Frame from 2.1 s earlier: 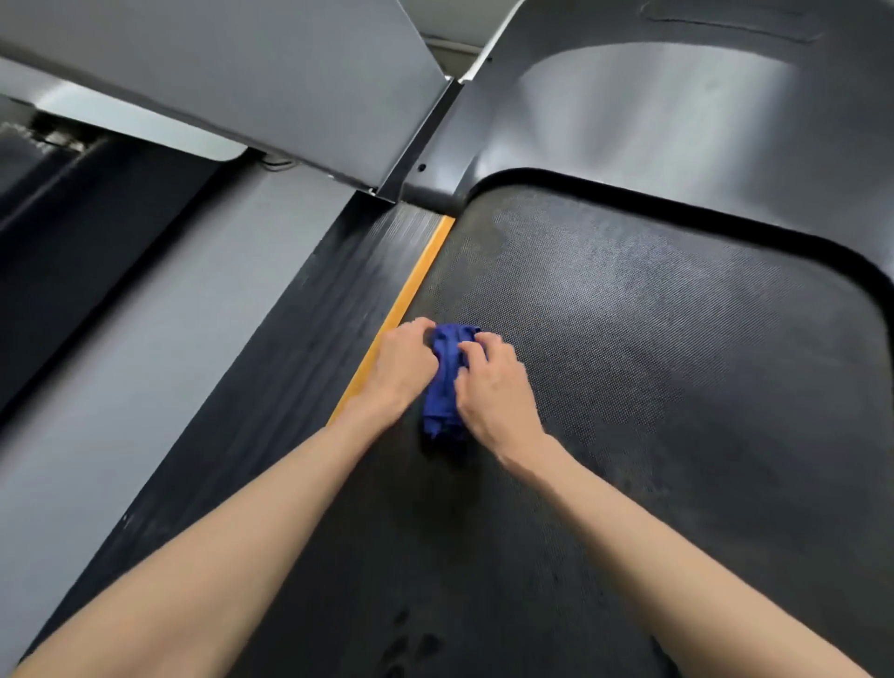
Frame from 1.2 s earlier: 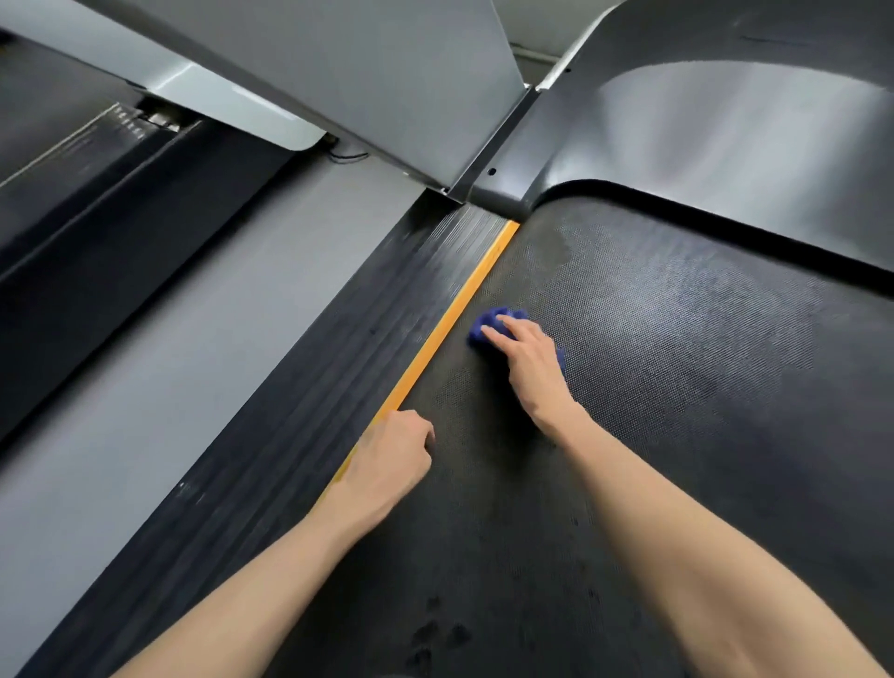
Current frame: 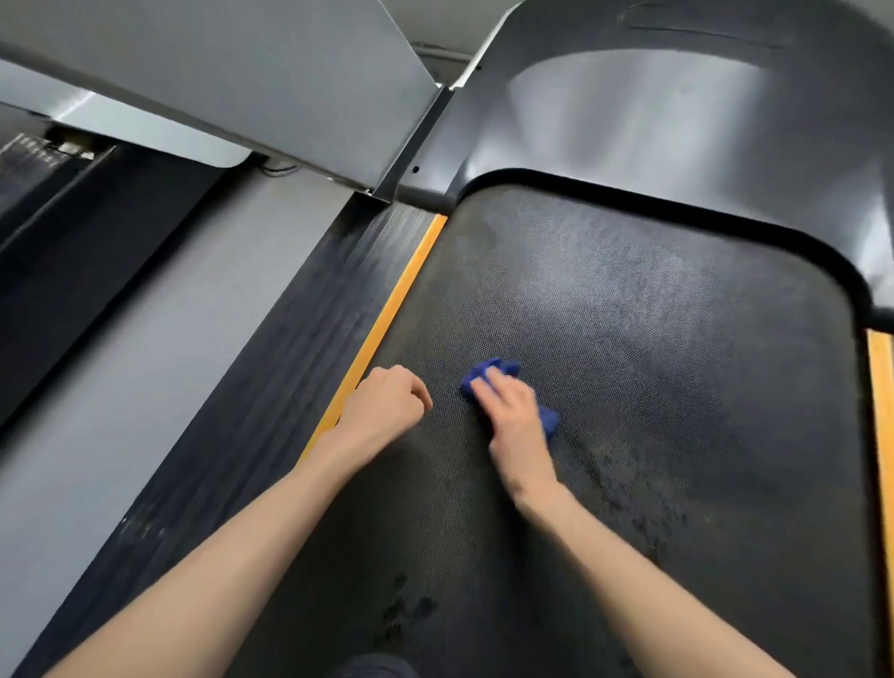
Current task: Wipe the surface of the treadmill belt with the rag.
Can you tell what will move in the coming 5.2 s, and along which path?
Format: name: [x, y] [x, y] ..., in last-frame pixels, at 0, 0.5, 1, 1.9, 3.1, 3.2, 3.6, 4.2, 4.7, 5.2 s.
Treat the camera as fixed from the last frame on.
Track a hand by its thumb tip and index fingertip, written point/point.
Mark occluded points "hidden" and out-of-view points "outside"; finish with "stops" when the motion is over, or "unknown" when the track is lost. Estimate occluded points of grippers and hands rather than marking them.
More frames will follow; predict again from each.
blue rag: [503, 391] [639, 385] [718, 417] [701, 446] [808, 392] [811, 437] [808, 531] [801, 524] [815, 552] [688, 525]
left hand: [400, 399]/[436, 407] [434, 406]/[469, 420] [475, 407]/[509, 423] [546, 396]/[566, 414] [607, 430]/[605, 428] [606, 434]/[607, 431] [604, 465]/[611, 434] [595, 494]/[619, 469] [577, 542]/[598, 515] [555, 503]/[555, 504]
right hand: [501, 429]/[479, 385] [626, 415]/[619, 370] [711, 451]/[704, 398] [707, 487]/[676, 435] [805, 415]/[801, 364] [813, 461]/[808, 402] [815, 552]/[807, 486] [786, 545]/[785, 492] [828, 557]/[805, 500] [720, 572]/[670, 518]

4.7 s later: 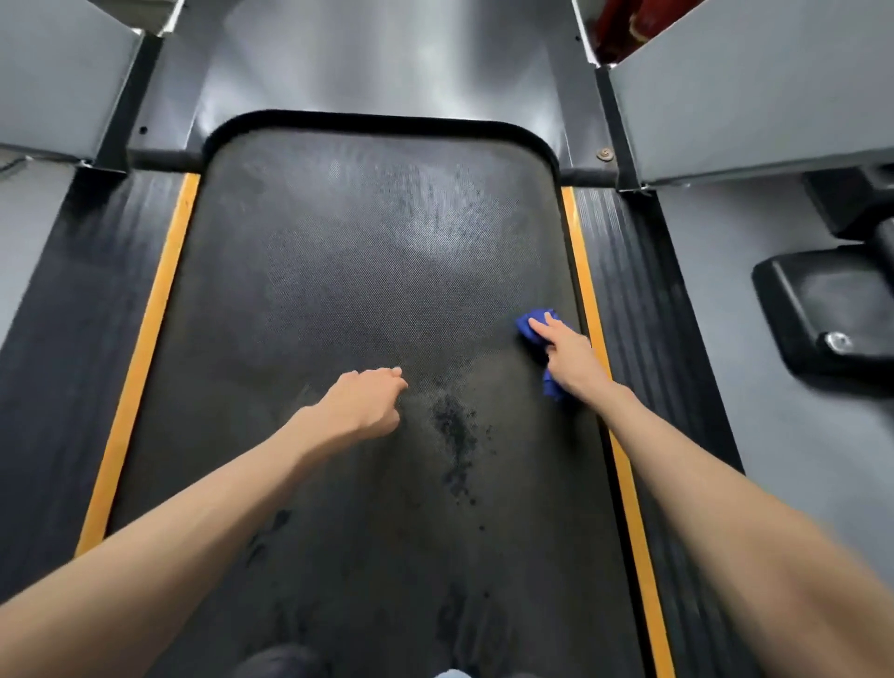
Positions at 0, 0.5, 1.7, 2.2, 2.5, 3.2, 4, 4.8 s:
blue rag: [549, 350] [474, 367] [539, 357] [551, 360] [550, 276] [550, 320] [473, 420] [527, 367]
left hand: [380, 407]/[401, 385] [367, 390]/[372, 392] [379, 377]/[384, 364] [384, 371]/[380, 365] [380, 373]/[384, 361] [384, 368]/[380, 369] [364, 413]/[388, 404] [332, 429]/[359, 412]
right hand: [554, 348]/[538, 318] [502, 390]/[460, 367] [548, 386]/[530, 332] [550, 382]/[540, 337] [545, 288]/[543, 249] [545, 337]/[541, 292] [462, 443]/[445, 405] [514, 386]/[511, 343]

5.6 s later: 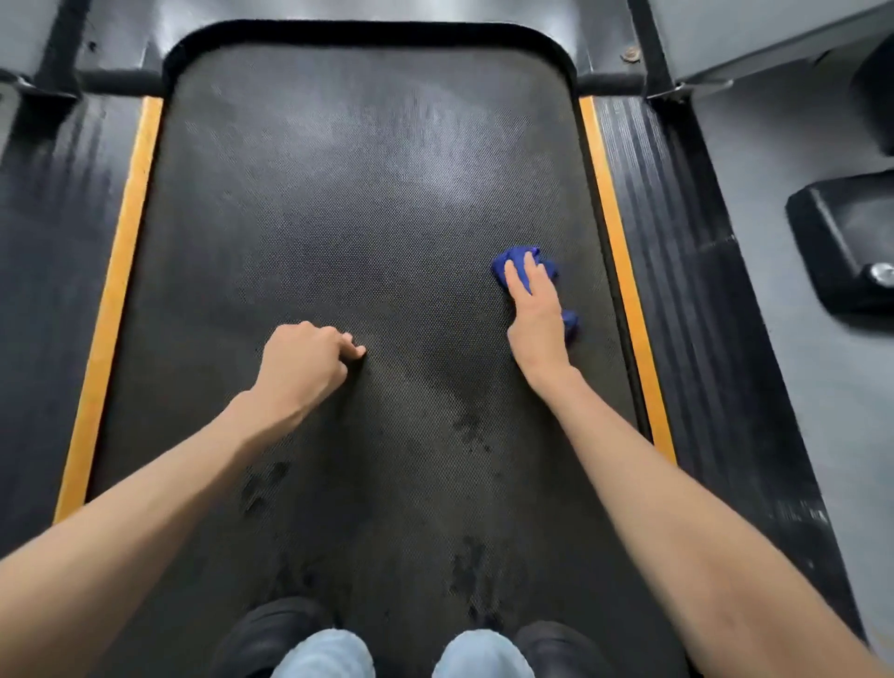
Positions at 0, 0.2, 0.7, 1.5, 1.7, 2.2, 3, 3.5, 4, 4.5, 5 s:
blue rag: [532, 287] [434, 376] [560, 337] [589, 395] [504, 392] [444, 396] [485, 325] [390, 379] [249, 331] [266, 349] [233, 331]
left hand: [345, 340]/[363, 332] [350, 342]/[363, 339] [333, 354]/[362, 336] [352, 349]/[347, 356] [338, 370]/[353, 350] [285, 405]/[316, 370] [253, 396]/[302, 356] [378, 362]/[370, 352] [265, 335]/[244, 295] [284, 371]/[269, 313] [248, 355]/[240, 304]
right hand: [524, 315]/[515, 263] [433, 405]/[400, 376] [562, 365]/[542, 315] [579, 425]/[576, 364] [490, 430]/[474, 373] [441, 424]/[422, 379] [483, 349]/[465, 307] [401, 306]/[400, 301] [421, 320]/[422, 308] [420, 327]/[426, 316] [384, 335]/[386, 277]

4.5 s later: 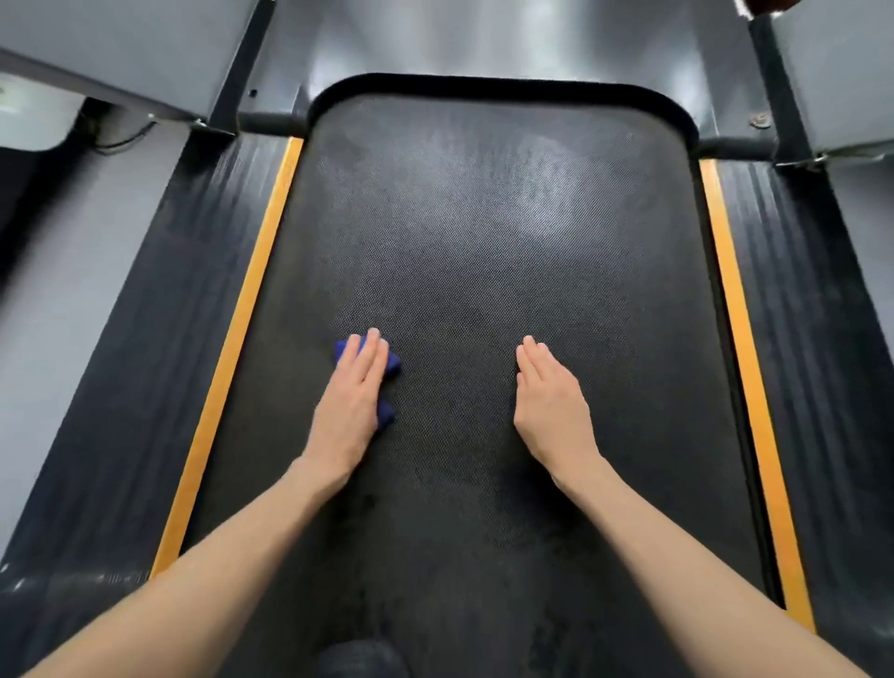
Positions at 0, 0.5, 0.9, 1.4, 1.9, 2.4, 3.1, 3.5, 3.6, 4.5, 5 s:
blue rag: [366, 377] [337, 356] [362, 368] [306, 319] [306, 292] [274, 427] [305, 440] [307, 442] [306, 431] [283, 439] [263, 455]
left hand: [378, 401]/[374, 344] [347, 381]/[348, 331] [360, 388]/[373, 346] [307, 319]/[308, 283] [291, 281]/[306, 251] [278, 429]/[267, 381] [339, 436]/[303, 394] [172, 535]/[174, 472] [179, 566]/[201, 507] [234, 629]/[252, 552] [206, 548]/[234, 500]
right hand: [520, 378]/[521, 364] [481, 380]/[490, 323] [448, 359]/[446, 354] [450, 335]/[440, 334] [457, 330]/[453, 327] [452, 326]/[448, 328] [370, 371]/[360, 347] [282, 476]/[274, 413] [308, 442]/[268, 395] [259, 476]/[222, 466] [275, 472]/[215, 468]

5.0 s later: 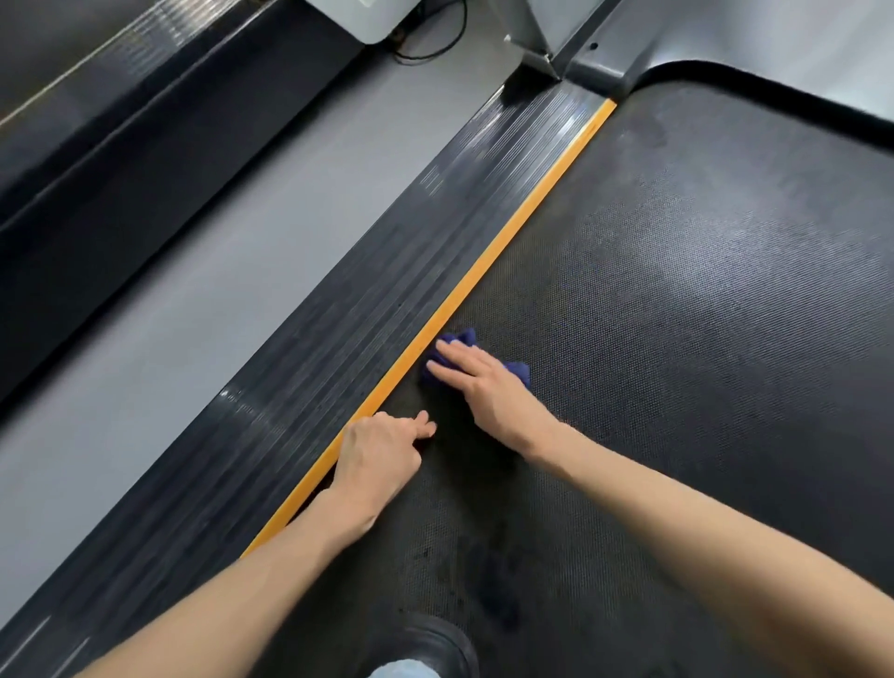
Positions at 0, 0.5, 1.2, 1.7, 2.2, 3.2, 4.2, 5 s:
blue rag: [468, 365] [498, 350] [630, 343] [572, 405] [604, 420] [568, 387] [524, 458] [814, 520]
left hand: [411, 412]/[440, 388] [412, 415]/[437, 407] [456, 471]/[449, 404] [453, 472]/[447, 404] [463, 477]/[448, 403] [456, 487]/[436, 397] [456, 486]/[480, 396] [526, 522]/[544, 418]
right hand: [469, 384]/[430, 354] [502, 373]/[463, 337] [633, 363]/[609, 322] [572, 431]/[545, 403] [596, 439]/[570, 411] [540, 411]/[515, 372] [528, 495]/[489, 451] [809, 552]/[792, 483]

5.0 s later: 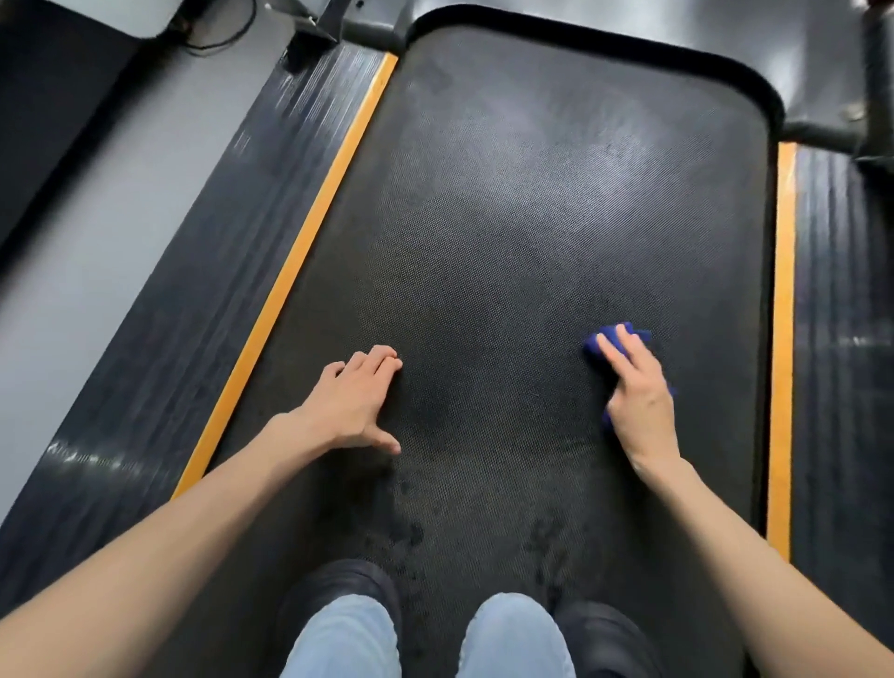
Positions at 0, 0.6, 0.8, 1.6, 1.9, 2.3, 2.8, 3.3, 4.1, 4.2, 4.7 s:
blue rag: [624, 363] [545, 353] [519, 359] [664, 426] [721, 369] [640, 394] [658, 404] [645, 434] [685, 398] [683, 445] [713, 401]
left hand: [405, 449]/[401, 356] [453, 427]/[423, 337] [448, 432]/[428, 337] [533, 434]/[552, 334] [522, 434]/[551, 335] [522, 435]/[551, 335] [524, 431]/[549, 338] [528, 433]/[560, 354] [524, 456]/[557, 361] stops
right hand: [627, 389]/[605, 342] [535, 374]/[516, 335] [526, 371]/[495, 352] [680, 418]/[648, 368] [734, 364]/[732, 321] [645, 417]/[620, 377] [650, 431]/[637, 377] [647, 467]/[628, 410] [683, 405]/[677, 361] [677, 448]/[669, 403] [708, 402]/[705, 362]

